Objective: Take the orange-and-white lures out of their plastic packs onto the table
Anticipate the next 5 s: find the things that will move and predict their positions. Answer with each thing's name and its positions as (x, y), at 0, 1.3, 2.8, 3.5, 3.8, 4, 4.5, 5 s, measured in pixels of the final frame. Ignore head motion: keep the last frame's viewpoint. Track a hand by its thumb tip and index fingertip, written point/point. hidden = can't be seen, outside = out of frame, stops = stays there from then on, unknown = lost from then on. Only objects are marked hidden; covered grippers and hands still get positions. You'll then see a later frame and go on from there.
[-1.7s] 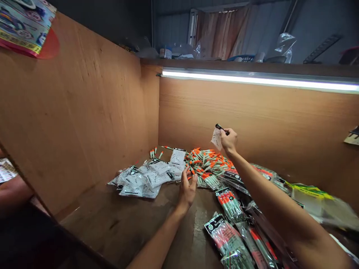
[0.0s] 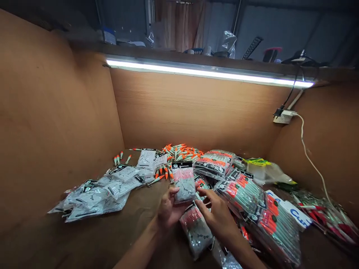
clear lure pack with black header: (183, 182) (172, 190) (160, 161) stops
clear lure pack with black header: (196, 230) (196, 230) (197, 232) (192, 185) (186, 194) (182, 195) (169, 183) (187, 137)
left hand: (180, 188)/(192, 184) (172, 177)/(175, 183) (188, 250)/(199, 213) (187, 194)/(188, 180) (184, 185)/(184, 185) (182, 185)/(184, 187) (166, 175)/(167, 175) (172, 177)/(164, 169)
right hand: (198, 200)/(196, 191) (186, 218)/(180, 229) (180, 150)/(177, 146) (207, 190)/(208, 191) (202, 196)/(200, 201) (194, 210)/(190, 198) (193, 182)/(188, 178) (188, 131)/(190, 135)

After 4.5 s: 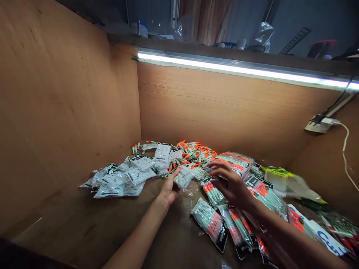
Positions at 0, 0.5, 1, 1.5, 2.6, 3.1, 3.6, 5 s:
clear lure pack with black header: (183, 177) (206, 134) (192, 130) (172, 151) (172, 151) (172, 151) (172, 151) hidden
clear lure pack with black header: (210, 223) (210, 223) (210, 223) (207, 217) (198, 184) (197, 189) (188, 177) (171, 152)
left hand: (182, 169)/(182, 169) (188, 172)/(180, 163) (207, 240)/(216, 202) (203, 227)/(207, 195) (203, 186)/(202, 186) (199, 184)/(201, 182) (191, 175)/(191, 173) (200, 188)/(198, 183)
right hand: (212, 180)/(206, 176) (209, 128)/(209, 132) (195, 125)/(197, 127) (209, 181)/(205, 177) (212, 197)/(212, 199) (203, 206)/(207, 186) (204, 170)/(203, 160) (207, 172)/(210, 174)

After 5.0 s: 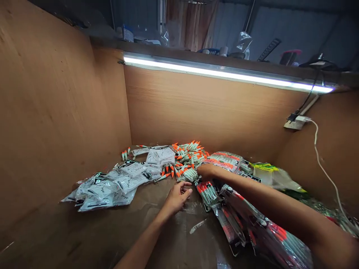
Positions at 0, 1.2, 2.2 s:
clear lure pack with black header: (208, 194) (184, 185) (201, 139)
right hand: (200, 174)/(203, 175) (192, 195)/(190, 187) (205, 137)/(203, 136)

